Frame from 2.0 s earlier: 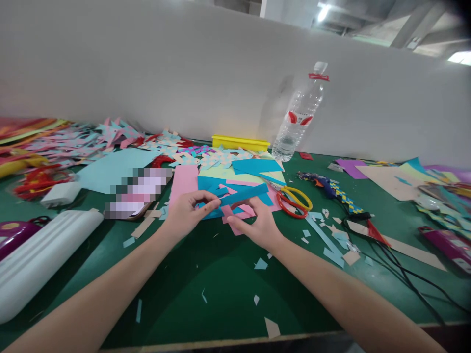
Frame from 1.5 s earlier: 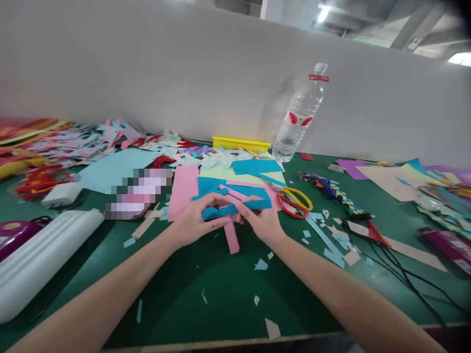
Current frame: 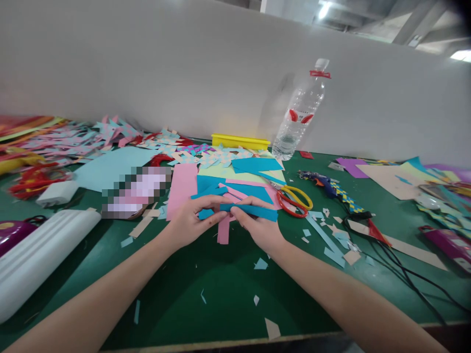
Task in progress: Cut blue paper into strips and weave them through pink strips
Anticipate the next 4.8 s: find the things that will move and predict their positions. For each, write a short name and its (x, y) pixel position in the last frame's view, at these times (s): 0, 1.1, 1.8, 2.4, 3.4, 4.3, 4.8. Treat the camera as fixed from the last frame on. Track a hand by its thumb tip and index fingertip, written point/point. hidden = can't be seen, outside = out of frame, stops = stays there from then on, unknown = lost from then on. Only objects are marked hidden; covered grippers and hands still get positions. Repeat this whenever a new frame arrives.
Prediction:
folded blue paper strip: (239, 209) (242, 209) (225, 189) (220, 183) (219, 184) (212, 176) (224, 185)
folded pink paper strip: (224, 227) (220, 233) (205, 211) (200, 205) (195, 199) (194, 196) (200, 201)
folded pink paper strip: (231, 198) (231, 198) (231, 198) (237, 202) (235, 202) (244, 202) (264, 176)
left hand: (227, 213)/(232, 203) (228, 212)/(230, 211) (207, 190)/(209, 191) (199, 185)/(197, 183) (198, 186)/(199, 185) (192, 181)/(191, 179) (203, 187)/(202, 187)
right hand: (234, 209)/(234, 212) (234, 210)/(235, 212) (252, 191)/(248, 196) (243, 207)/(246, 208) (241, 205)/(244, 204) (249, 206)/(251, 207) (278, 179)/(269, 175)

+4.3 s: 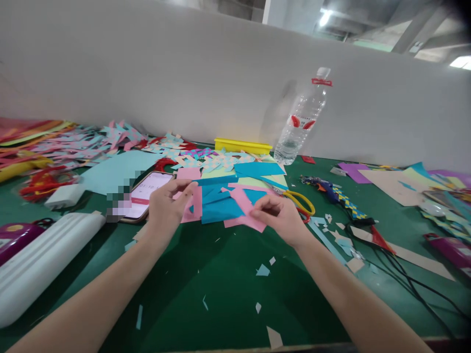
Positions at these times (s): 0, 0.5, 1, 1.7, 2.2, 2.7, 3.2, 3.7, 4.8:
folded blue paper strip: (215, 181) (226, 190) (223, 188) (231, 203) (234, 210) (239, 196) (233, 207) (237, 192) (247, 205)
folded pink paper strip: (197, 201) (203, 206) (202, 204) (210, 213) (217, 220) (216, 217) (218, 223) (216, 214) (226, 221)
folded pink paper strip: (247, 208) (270, 183) (271, 204) (266, 213) (252, 221) (228, 206) (237, 230) (232, 212) (237, 219)
left hand: (196, 186)/(195, 184) (206, 193)/(206, 193) (205, 192)/(204, 193) (216, 205)/(216, 206) (222, 210)/(222, 213) (212, 199)/(213, 201) (224, 209)/(222, 212) (211, 197)/(211, 199) (222, 206)/(222, 209)
right hand: (252, 212)/(253, 213) (281, 186)/(272, 181) (274, 195)/(272, 191) (272, 200)/(270, 196) (258, 210)/(252, 207) (257, 210)/(254, 186) (239, 226)/(239, 193) (259, 214)/(270, 195) (239, 218)/(234, 224)

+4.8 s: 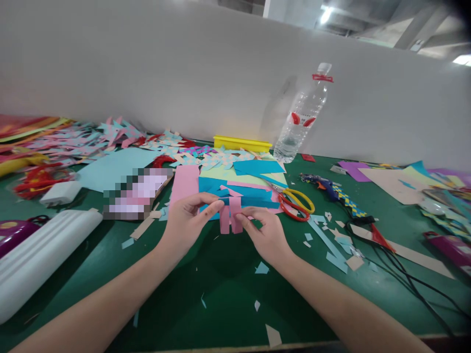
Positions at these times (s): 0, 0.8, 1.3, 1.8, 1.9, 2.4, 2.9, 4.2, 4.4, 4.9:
folded blue paper strip: (247, 202) (249, 208) (246, 213) (218, 177) (219, 178) (227, 187) (230, 190) (241, 207) (242, 208) (242, 215)
folded pink paper strip: (224, 219) (227, 234) (224, 237) (204, 206) (205, 209) (205, 208) (206, 210) (212, 221) (212, 223) (214, 227)
folded pink paper strip: (236, 216) (238, 232) (234, 234) (213, 203) (213, 205) (214, 206) (215, 207) (221, 220) (222, 221) (224, 226)
folded pink paper strip: (235, 193) (235, 193) (235, 193) (235, 193) (235, 193) (247, 198) (248, 200) (269, 173) (256, 180) (253, 210)
left hand: (221, 203)/(221, 206) (230, 209)/(229, 213) (232, 211)/(233, 214) (201, 184)/(203, 184) (203, 185)/(204, 185) (208, 193)/(209, 193) (210, 195)/(211, 195) (222, 207)/(222, 208) (223, 208)/(224, 211) (224, 215)/(227, 215)
right hand: (238, 216)/(233, 222) (242, 210)/(237, 202) (236, 219)/(232, 211) (242, 216)/(236, 212) (249, 207)/(243, 200) (254, 202)/(247, 201) (253, 208)/(247, 208) (275, 190)/(271, 183) (270, 194)/(262, 187) (278, 184)/(256, 196)

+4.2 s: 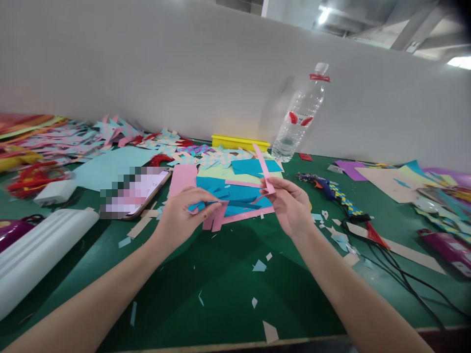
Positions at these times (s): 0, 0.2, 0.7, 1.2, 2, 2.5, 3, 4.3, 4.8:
folded blue paper strip: (238, 205) (240, 206) (239, 213) (241, 210) (234, 190) (237, 192) (242, 199) (243, 205) (237, 207)
folded pink paper strip: (209, 220) (209, 221) (211, 225) (211, 222) (211, 215) (213, 217) (216, 223) (214, 240) (208, 238)
folded pink paper strip: (219, 218) (219, 219) (221, 224) (222, 221) (221, 212) (222, 215) (226, 221) (225, 238) (218, 238)
folded pink paper strip: (264, 170) (252, 177) (249, 206) (252, 216) (238, 206) (233, 210) (236, 218) (235, 237) (228, 238)
left hand: (219, 205)/(219, 206) (220, 207)/(221, 209) (221, 213)/(224, 213) (218, 211)/(221, 211) (211, 196)/(211, 196) (212, 196)/(213, 199) (219, 202)/(219, 208) (225, 208)/(226, 203) (225, 206)/(223, 205)
right hand: (272, 188)/(268, 181) (267, 192)/(259, 185) (275, 182)/(253, 194) (270, 184)/(247, 189) (240, 207)/(234, 210) (235, 214)/(231, 217) (235, 214)/(227, 208) (225, 229)/(231, 242) (239, 204)/(236, 214)

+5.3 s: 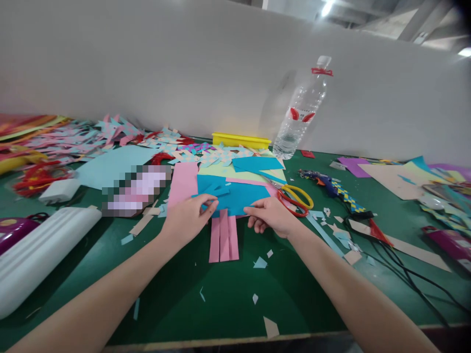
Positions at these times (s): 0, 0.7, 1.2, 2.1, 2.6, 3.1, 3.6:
folded blue paper strip: (237, 211) (241, 214) (239, 214) (237, 225) stops
folded pink paper strip: (215, 238) (218, 244) (222, 246) (224, 264) (220, 263) (215, 260) (215, 256)
folded pink paper strip: (224, 237) (227, 242) (231, 244) (234, 260) (231, 260) (225, 259) (224, 254)
folded pink paper strip: (233, 237) (236, 240) (239, 240) (243, 257) (240, 257) (235, 258) (234, 254)
left hand: (219, 203)/(217, 201) (231, 224)/(237, 209) (227, 219)/(229, 218) (230, 229)/(230, 222) (231, 229)/(229, 227) (236, 237)/(234, 224) (228, 215)/(218, 223)
right hand: (242, 209)/(246, 217) (241, 216)/(236, 214) (241, 219)/(235, 215) (241, 228)/(232, 220) (242, 228)/(239, 226) (242, 228)/(240, 226) (241, 220)/(241, 219)

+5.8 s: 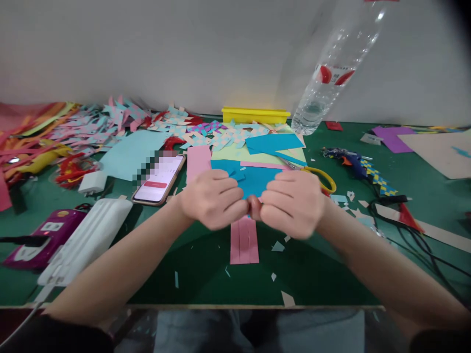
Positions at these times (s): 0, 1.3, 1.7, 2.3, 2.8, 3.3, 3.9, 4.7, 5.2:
folded blue paper strip: (236, 177) (230, 180) (243, 185) (246, 203) (248, 204) (243, 207) (244, 201) (238, 204) (239, 205)
left hand: (249, 199)/(228, 210) (217, 186)/(220, 181) (235, 194)/(235, 184) (244, 211)/(245, 207) (229, 204)/(238, 188) (246, 222)/(248, 202) (233, 199)/(235, 183) (233, 212)/(236, 198) (231, 210)/(232, 197)
right hand: (251, 207)/(268, 213) (259, 180)/(257, 172) (254, 196)/(254, 181) (246, 211)/(239, 198) (251, 209)/(245, 194) (251, 209)/(246, 202) (247, 210)/(246, 193) (246, 213)/(242, 200) (246, 213)/(242, 198)

